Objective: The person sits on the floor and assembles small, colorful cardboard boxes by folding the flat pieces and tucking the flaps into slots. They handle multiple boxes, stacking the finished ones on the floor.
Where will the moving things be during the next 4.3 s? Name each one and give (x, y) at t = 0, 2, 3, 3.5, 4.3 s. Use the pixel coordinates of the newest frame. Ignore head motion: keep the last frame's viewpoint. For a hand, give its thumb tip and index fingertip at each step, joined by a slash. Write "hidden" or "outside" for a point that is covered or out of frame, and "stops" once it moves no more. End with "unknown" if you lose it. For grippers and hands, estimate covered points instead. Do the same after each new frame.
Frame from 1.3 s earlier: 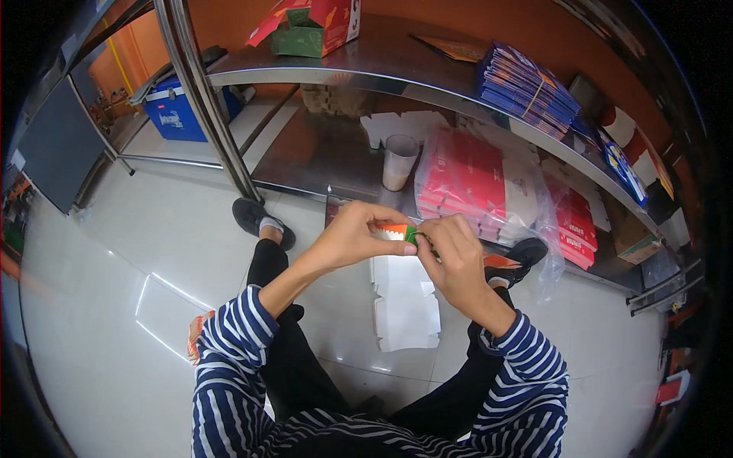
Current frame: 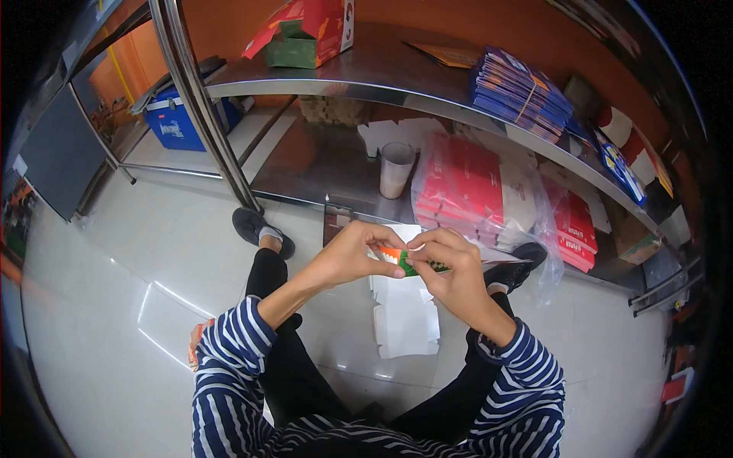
colorful cardboard clamshell box: (410, 261) (414, 246) (418, 252) (399, 236) (428, 219)
left hand: (402, 277)/(404, 256) (395, 266)/(403, 257) (407, 272)/(415, 238) (376, 232)/(378, 207) (404, 251)/(410, 231)
right hand: (413, 263)/(415, 254) (428, 253)/(429, 247) (415, 279)/(415, 262) (437, 258)/(439, 245) (425, 254)/(431, 246)

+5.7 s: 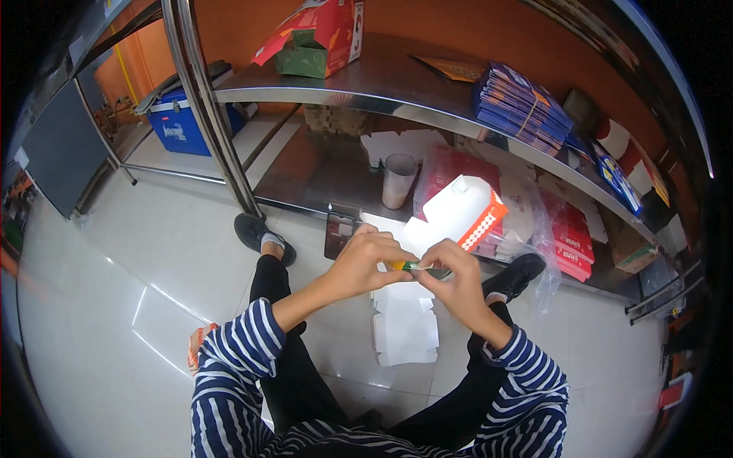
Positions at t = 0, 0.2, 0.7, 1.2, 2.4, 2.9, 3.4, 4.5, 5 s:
colorful cardboard clamshell box: (433, 235) (435, 236) (408, 238) (412, 277) (414, 225) (400, 256) (397, 254) (399, 253) (393, 248)
left hand: (408, 283)/(411, 264) (409, 284)/(414, 249) (390, 235)/(392, 216) (411, 256)/(409, 240) (399, 271)/(398, 206) (391, 256)/(390, 252) (393, 268)/(399, 267) (406, 291)/(409, 273) (397, 282)/(403, 277)
right hand: (419, 272)/(431, 271) (419, 273)/(426, 266) (470, 235)/(467, 219) (434, 246)/(429, 237) (447, 252)/(444, 245) (433, 267)/(436, 254) (418, 278)/(422, 270) (416, 282)/(418, 275) (411, 279)/(423, 267)

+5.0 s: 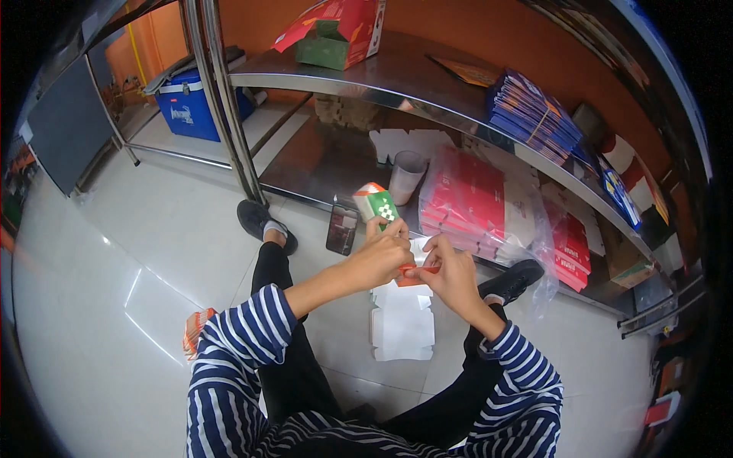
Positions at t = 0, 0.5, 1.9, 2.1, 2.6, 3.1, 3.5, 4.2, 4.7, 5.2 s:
colorful cardboard clamshell box: (399, 240) (434, 265) (364, 256) (245, 306) (201, 406) (177, 385) (197, 378) (214, 360) stops
left hand: (400, 274)/(406, 270) (386, 278)/(386, 276) (359, 237)/(340, 215) (241, 305)/(216, 239) (228, 352)/(202, 321) (215, 331)/(208, 326) (212, 328)/(213, 323) (208, 336)/(201, 323) (219, 363)/(195, 315) (296, 277)/(288, 257)
right hand: (415, 272)/(427, 261) (468, 225)/(455, 219) (426, 217)/(429, 197) (331, 242)/(331, 221) (284, 372)/(266, 374) (245, 353)/(225, 350) (236, 342)/(227, 338) (234, 364)/(232, 346) (280, 414)/(281, 407) (411, 364)/(401, 337)

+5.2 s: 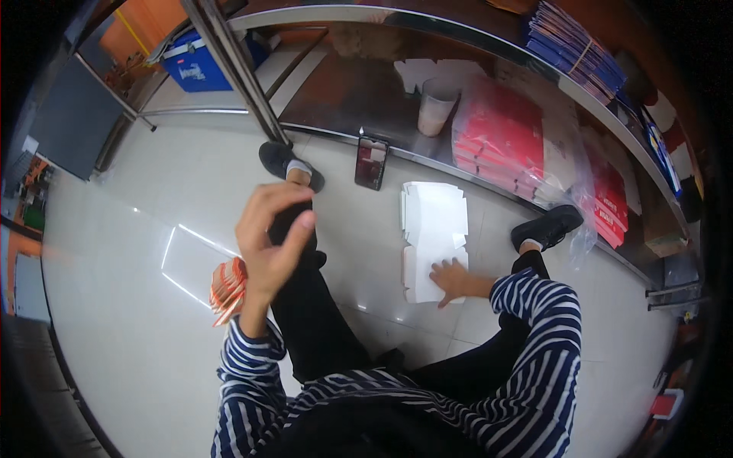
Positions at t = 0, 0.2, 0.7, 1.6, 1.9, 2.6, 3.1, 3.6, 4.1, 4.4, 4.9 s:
colorful cardboard clamshell box: (436, 240) (436, 240) (439, 238) (492, 238) (487, 238) (536, 209) (517, 160) (521, 195) (501, 174) (489, 193) (486, 190)
left hand: (314, 216)/(304, 194) (366, 213)/(363, 196) (359, 214)/(357, 206) (500, 207)/(503, 195) (494, 205)/(495, 195) (484, 246)/(500, 241) (482, 255)/(491, 247) (485, 223)/(491, 162) (437, 132)/(454, 118) (470, 164)/(477, 149) (471, 190)/(476, 175)
right hand: (443, 306)/(435, 277) (439, 303)/(432, 282) (449, 286)/(449, 280) (553, 208)/(553, 196) (526, 197)/(526, 183) (514, 252)/(506, 229) (503, 265)/(500, 244) (507, 239)/(537, 198) (522, 186)/(523, 167) (500, 199)/(503, 181) (500, 218)/(505, 207)

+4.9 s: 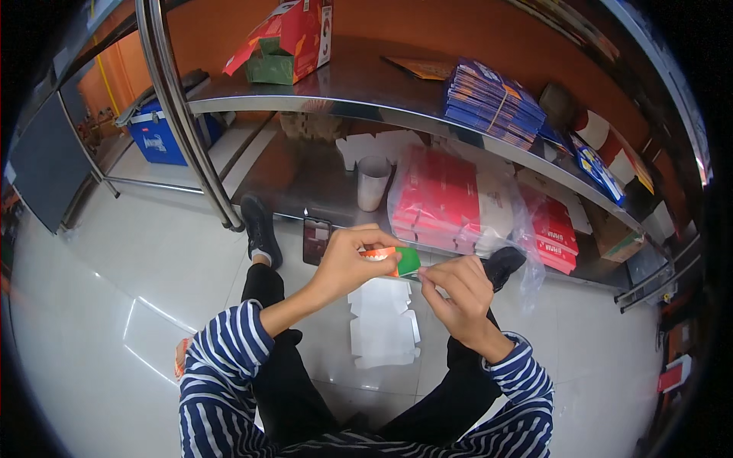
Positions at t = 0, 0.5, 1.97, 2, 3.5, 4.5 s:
colorful cardboard clamshell box: (395, 263) (408, 250) (396, 276) (396, 276) (361, 260) (404, 283)
left hand: (397, 261)/(401, 247) (400, 295)/(411, 270) (370, 247)/(378, 228) (378, 257)/(386, 240) (389, 296)/(398, 288) (402, 262)/(403, 253)
right hand: (427, 282)/(427, 272) (425, 291)/(421, 279) (429, 270)/(425, 259) (427, 271)/(423, 259) (406, 293)/(408, 278) (441, 246)/(438, 240)

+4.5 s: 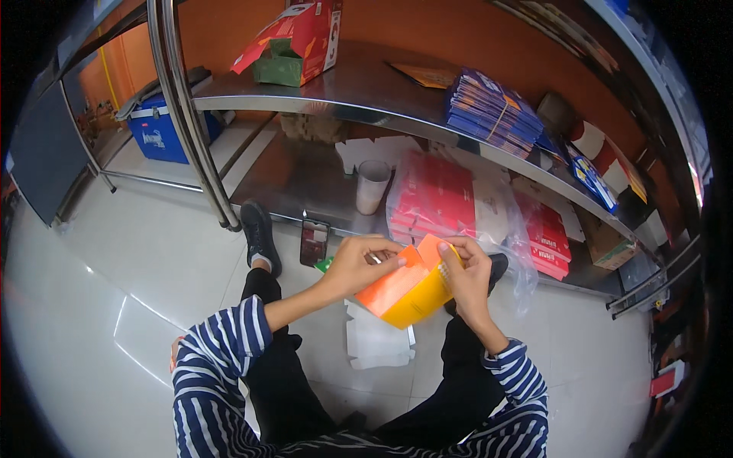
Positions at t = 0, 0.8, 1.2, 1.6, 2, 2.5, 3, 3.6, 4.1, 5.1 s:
colorful cardboard clamshell box: (401, 284) (380, 241) (389, 273) (409, 249) (387, 280) (396, 247) (396, 246) (383, 282) (390, 311) (401, 298)
left hand: (400, 264)/(401, 255) (390, 283)/(402, 267) (384, 269)/(390, 258) (352, 235)/(364, 229) (388, 255)/(387, 247) (395, 276)/(396, 257) (396, 295)/(396, 275) (355, 249)/(360, 244) (377, 301)/(389, 293) (383, 319)/(383, 318)
right hand: (437, 249)/(435, 243) (415, 274)/(410, 264) (435, 261)/(435, 239) (443, 262)/(439, 242) (420, 269)/(426, 262) (418, 280)/(422, 272) (412, 286)/(418, 278) (416, 304)/(415, 292) (407, 320)/(406, 309) (407, 316)/(410, 316)

